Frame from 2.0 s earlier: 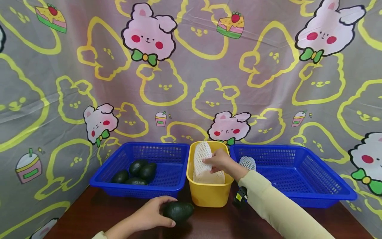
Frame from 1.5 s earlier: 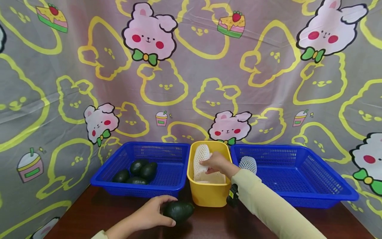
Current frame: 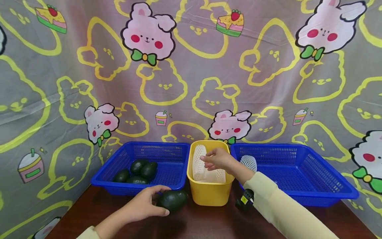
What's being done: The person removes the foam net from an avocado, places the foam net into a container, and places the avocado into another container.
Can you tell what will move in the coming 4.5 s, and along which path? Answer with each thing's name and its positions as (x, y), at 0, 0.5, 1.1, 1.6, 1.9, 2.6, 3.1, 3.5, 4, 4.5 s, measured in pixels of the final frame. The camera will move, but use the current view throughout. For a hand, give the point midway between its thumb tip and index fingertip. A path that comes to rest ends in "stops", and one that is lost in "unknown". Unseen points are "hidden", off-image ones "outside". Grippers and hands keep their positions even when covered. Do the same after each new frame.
dark green avocado: (172, 200) (162, 181) (157, 167) (159, 166) (160, 168) (163, 176) stops
left hand: (170, 201) (160, 183) (155, 170) (158, 168) (159, 170) (159, 179) (158, 182) (159, 183) (159, 179) (157, 171)
right hand: (203, 158) (197, 165) (183, 184) (176, 199) (176, 199) (176, 191) stops

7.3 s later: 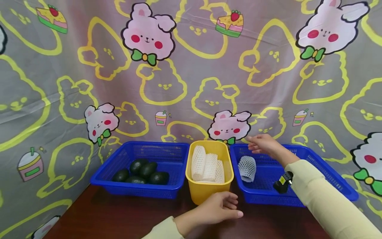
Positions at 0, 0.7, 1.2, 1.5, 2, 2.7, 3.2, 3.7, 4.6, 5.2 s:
dark green avocado: (247, 167) (247, 167) (247, 167) (247, 169) (247, 168) (247, 168) (247, 166) (250, 160) (252, 156) (249, 162)
white foam net: (247, 169) (247, 169) (247, 169) (247, 170) (247, 169) (247, 169) (246, 167) (247, 162) (248, 161) (234, 160)
left hand: (240, 208) (246, 195) (247, 195) (247, 194) (247, 194) (247, 194) (247, 194) (246, 194) (245, 196) (237, 200)
right hand: (248, 140) (251, 154) (252, 156) (249, 160) (245, 162) (244, 166) (244, 165) (248, 159) (250, 155) (248, 160)

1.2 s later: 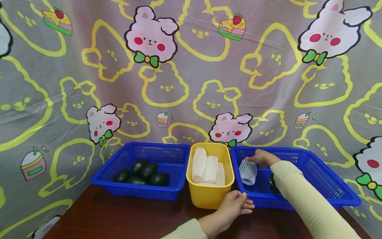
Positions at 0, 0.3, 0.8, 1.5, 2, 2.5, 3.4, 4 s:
dark green avocado: (248, 171) (248, 171) (247, 171) (248, 170) (248, 168) (251, 162) (253, 159) (251, 164)
white foam net: (248, 171) (248, 172) (248, 171) (248, 172) (247, 169) (248, 164) (249, 162) (235, 161)
left hand: (248, 197) (247, 196) (248, 196) (248, 197) (247, 197) (247, 197) (246, 198) (238, 203)
right hand: (253, 158) (250, 162) (246, 165) (245, 168) (245, 167) (249, 162) (251, 157) (249, 162)

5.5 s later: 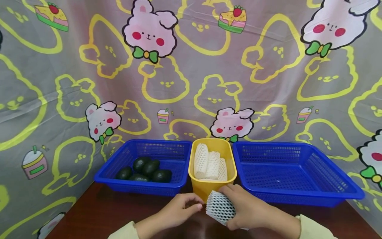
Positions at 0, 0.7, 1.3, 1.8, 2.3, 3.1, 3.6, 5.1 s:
dark green avocado: (222, 208) (211, 216) (210, 218) (211, 218) (212, 218) (213, 218) (212, 217) (195, 215)
white foam net: (222, 208) (211, 216) (210, 218) (211, 218) (212, 218) (215, 218) (216, 218) (226, 217)
left hand: (203, 206) (197, 212) (196, 213) (201, 211) (201, 213) (204, 217) (207, 220) (195, 216)
right hand: (220, 211) (212, 219) (210, 221) (209, 222) (212, 219) (216, 221) (216, 223) (230, 217)

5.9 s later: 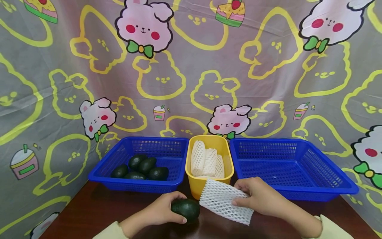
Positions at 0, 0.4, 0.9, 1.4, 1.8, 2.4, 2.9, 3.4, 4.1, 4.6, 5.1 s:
dark green avocado: (185, 210) (184, 209) (183, 209) (183, 209) (182, 208) (180, 207) (177, 203) (168, 194) (158, 167) (161, 155) (166, 156)
white foam net: (226, 202) (222, 174) (214, 152) (212, 151) (211, 153) (209, 155) (210, 156) (215, 160) stops
right hand: (232, 201) (229, 174) (225, 153) (220, 147) (217, 148) (209, 157) (207, 159) (205, 158) (193, 165) (178, 185) (171, 200)

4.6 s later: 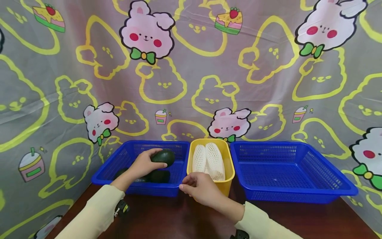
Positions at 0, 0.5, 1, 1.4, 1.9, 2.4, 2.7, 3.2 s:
dark green avocado: (162, 158) (168, 159) (173, 162) (174, 163) (176, 165) (176, 167) (176, 167) hidden
left hand: (164, 157) (169, 159) (172, 164) (174, 165) (175, 166) (174, 169) (174, 169) unknown
right hand: (180, 187) (173, 201) (175, 194) (175, 190) stops

